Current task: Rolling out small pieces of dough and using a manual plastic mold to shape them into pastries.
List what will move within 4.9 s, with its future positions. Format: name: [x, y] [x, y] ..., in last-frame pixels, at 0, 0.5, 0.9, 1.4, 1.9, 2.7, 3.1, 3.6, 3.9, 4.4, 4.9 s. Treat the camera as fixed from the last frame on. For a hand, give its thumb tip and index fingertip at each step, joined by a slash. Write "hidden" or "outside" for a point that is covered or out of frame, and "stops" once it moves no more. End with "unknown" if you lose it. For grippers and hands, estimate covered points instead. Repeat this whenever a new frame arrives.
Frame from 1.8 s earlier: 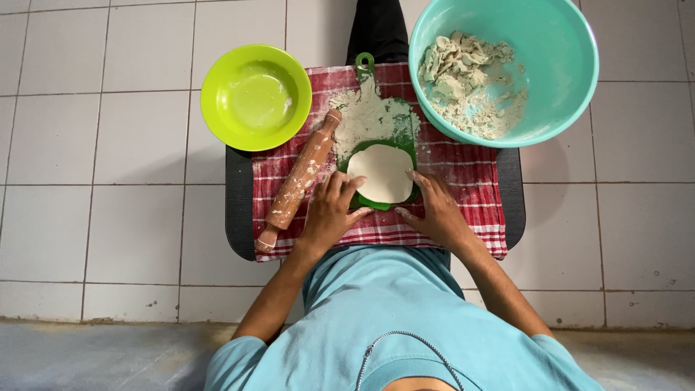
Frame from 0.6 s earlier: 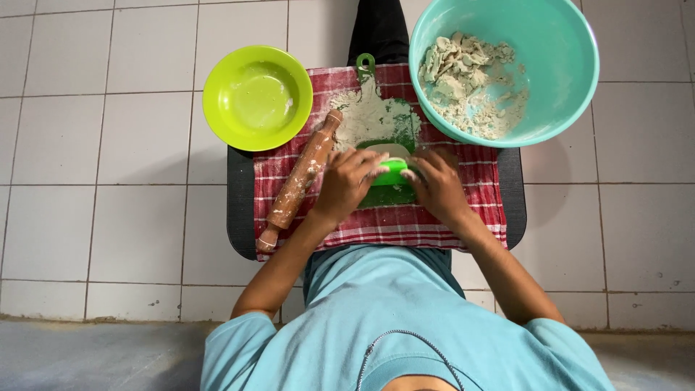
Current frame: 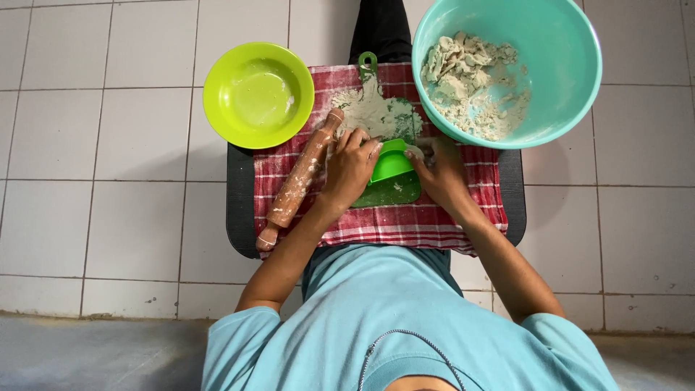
green plastic pastry mold: [391, 163] [387, 162] [388, 164] [387, 173] [387, 169] [390, 170] [394, 171] [396, 175] [392, 180] [395, 174] [393, 174]
dough pastry: [410, 151] [406, 148] [389, 149] [389, 166] [388, 162] [390, 162] [387, 155] [390, 153] hidden hidden hidden
lump of dough trimmings: hidden hidden hidden hidden hidden hidden hidden hidden [377, 151] [390, 141] [403, 144]
left hand: [379, 145]/[376, 144] [371, 145]/[369, 149] [382, 160]/[378, 139] [386, 184]/[381, 155] [382, 183]/[377, 152] [375, 178]/[376, 154] [373, 169]/[372, 152] [367, 163]/[367, 155] [373, 152]/[371, 146] [393, 140]/[391, 135] [393, 143]/[392, 137]
right hand: [409, 155]/[418, 145] [404, 158]/[413, 162] [406, 171]/[409, 149] [399, 183]/[399, 152] [401, 179]/[399, 149] [400, 175]/[400, 152] [403, 170]/[402, 151] [404, 169]/[402, 154] [401, 173]/[400, 158] [406, 156]/[403, 151] [414, 149]/[410, 148]

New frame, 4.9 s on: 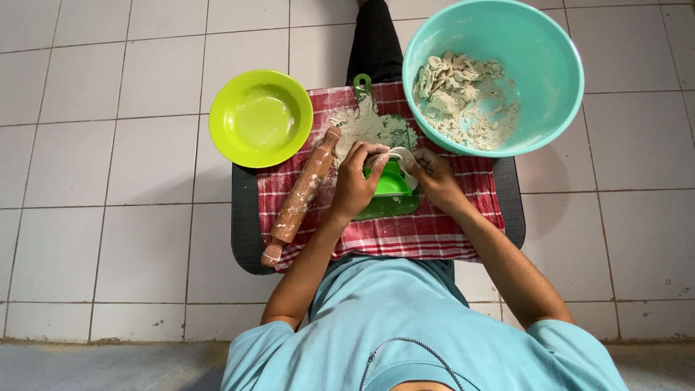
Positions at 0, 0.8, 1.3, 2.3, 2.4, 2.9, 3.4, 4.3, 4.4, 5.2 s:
lump of dough trimmings: [397, 157] [390, 158] [367, 154] [380, 156] [381, 155] [380, 154] [390, 148] [387, 153] [388, 152] [387, 167]
left hand: [387, 157]/[385, 151] [386, 166]/[384, 158] [382, 166]/[366, 151] [384, 161]/[380, 141] [382, 159]/[378, 139] [385, 162]/[378, 143] [392, 167]/[395, 139] [388, 167]/[386, 146] [387, 166]/[386, 145] [404, 183]/[395, 143]
right hand: [408, 162]/[404, 162] [405, 163]/[403, 154] [387, 164]/[380, 151] [385, 159]/[387, 143] [383, 160]/[385, 142] [385, 158]/[384, 140] [406, 140]/[393, 137] [391, 152]/[379, 136] [389, 153]/[377, 137] [390, 154]/[383, 175]

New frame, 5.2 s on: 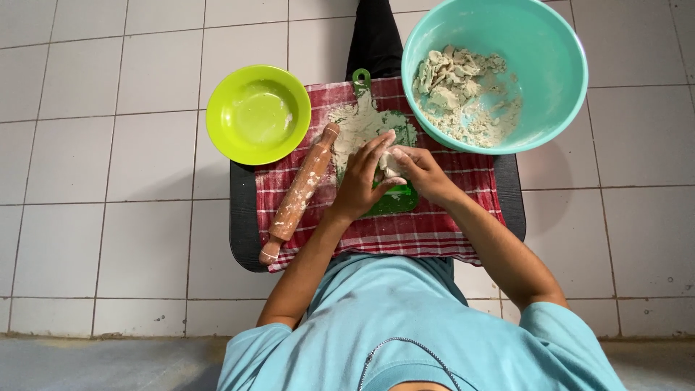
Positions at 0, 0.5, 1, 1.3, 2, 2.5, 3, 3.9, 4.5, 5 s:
lump of dough trimmings: [389, 162] [381, 166] [389, 161] [381, 159] [385, 161] [392, 160] [386, 156] [372, 160] [392, 162] [387, 163]
left hand: [406, 178]/[397, 137] [386, 162]/[389, 150] [392, 166]/[394, 142] [380, 158]/[385, 149] [384, 159]/[392, 147] [387, 168]/[396, 146] [392, 163]/[392, 152] [381, 152]/[388, 151] [401, 172]/[401, 137] [393, 167]/[400, 137]
right hand: [392, 148]/[385, 170] [385, 164]/[370, 169] [381, 157]/[385, 173] [389, 171]/[376, 160] [392, 162]/[382, 166] [386, 168]/[380, 159] [403, 144]/[379, 161] [378, 190]/[373, 179] [391, 160]/[390, 176] [390, 164]/[390, 178]

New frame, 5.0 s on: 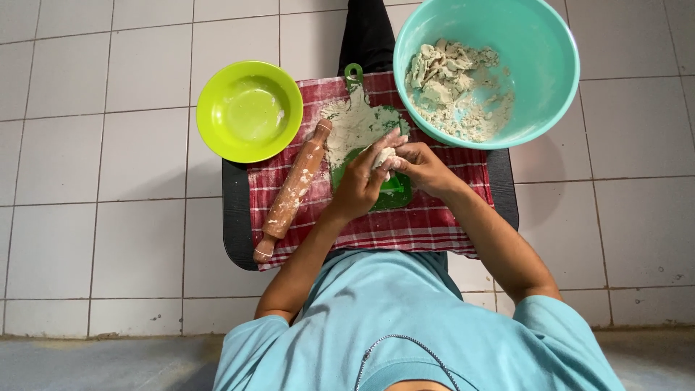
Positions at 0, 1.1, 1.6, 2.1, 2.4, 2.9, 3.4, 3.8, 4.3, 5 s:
green plastic pastry mold: [392, 185] [392, 185] [392, 185] [392, 185] [392, 185] [404, 162] [403, 172] [405, 172] [403, 180] [403, 191]
lump of dough trimmings: [384, 159] [527, 82] [523, 77] [520, 72] stops
left hand: [390, 163]/[397, 131] [496, 120]/[506, 65] [444, 105]/[467, 72] unknown
right hand: [387, 159]/[387, 173] [515, 98]/[518, 84] [494, 100]/[491, 86] [512, 83]/[529, 55] [452, 151]/[450, 118] [412, 177]/[417, 136] [406, 187]/[413, 150] [412, 189]/[414, 155] [421, 210]/[416, 163] [408, 178]/[407, 158]

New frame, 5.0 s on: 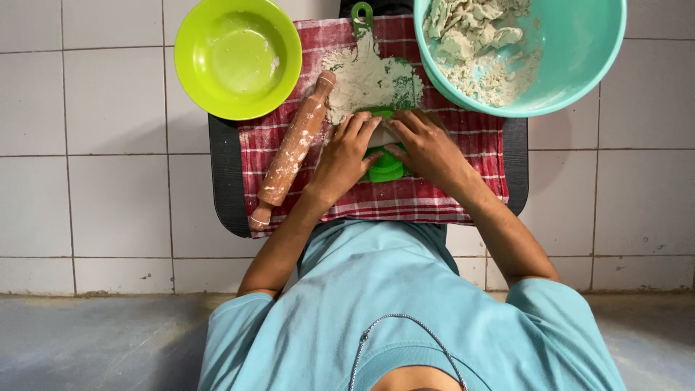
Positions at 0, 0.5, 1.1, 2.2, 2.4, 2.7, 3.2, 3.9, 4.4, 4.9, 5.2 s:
green plastic pastry mold: [384, 161] [386, 163] [389, 161] [372, 151] stops
dough pastry: [383, 134] [387, 137] [390, 135] [316, 105] [254, 85] [213, 62] [221, 45] [263, 6] outside stops
bunch of crumbly dough pieces: [462, 26] [462, 26] [462, 26] [462, 26] [462, 26] [462, 26] [462, 26] [462, 26] [472, 31] [453, 48] [455, 55]
left hand: [377, 153]/[378, 121] [377, 151]/[378, 127] [377, 149]/[381, 128] [316, 115]/[310, 100] [268, 104]/[256, 84] [235, 88]/[220, 66] [238, 72]/[229, 43] [277, 48]/[276, 27] [451, 51]/[480, 8] [428, 61]/[443, 50] [431, 64]/[447, 49]
right hand: [390, 148]/[389, 127] [393, 150]/[392, 128] [397, 143]/[396, 129] [351, 126]/[347, 108] [303, 105]/[304, 87] [263, 75]/[262, 64] [264, 58]/[266, 51] [329, 85]/[322, 79] [498, 67]/[504, 38] [489, 50]/[490, 46] [454, 82]/[475, 62]

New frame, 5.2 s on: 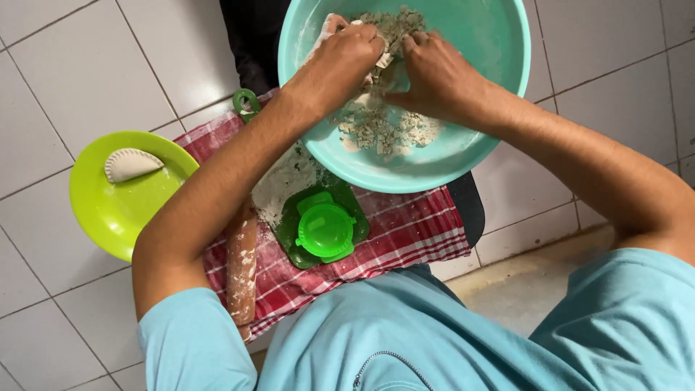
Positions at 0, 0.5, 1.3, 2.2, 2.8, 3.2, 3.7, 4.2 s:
left hand: [358, 78]/[370, 56] [359, 79]/[370, 55] [361, 78]/[370, 53] [358, 76]/[367, 60] [361, 69]/[371, 50] [362, 66]/[367, 60] [366, 72]/[367, 62] [358, 60]/[374, 43]
right hand: [394, 88]/[409, 54] [392, 75]/[402, 47] [421, 45]/[420, 13] [414, 68]/[400, 49] [417, 87]/[414, 81] [412, 104]/[403, 91] [405, 116]/[403, 112] [424, 75]/[410, 47]

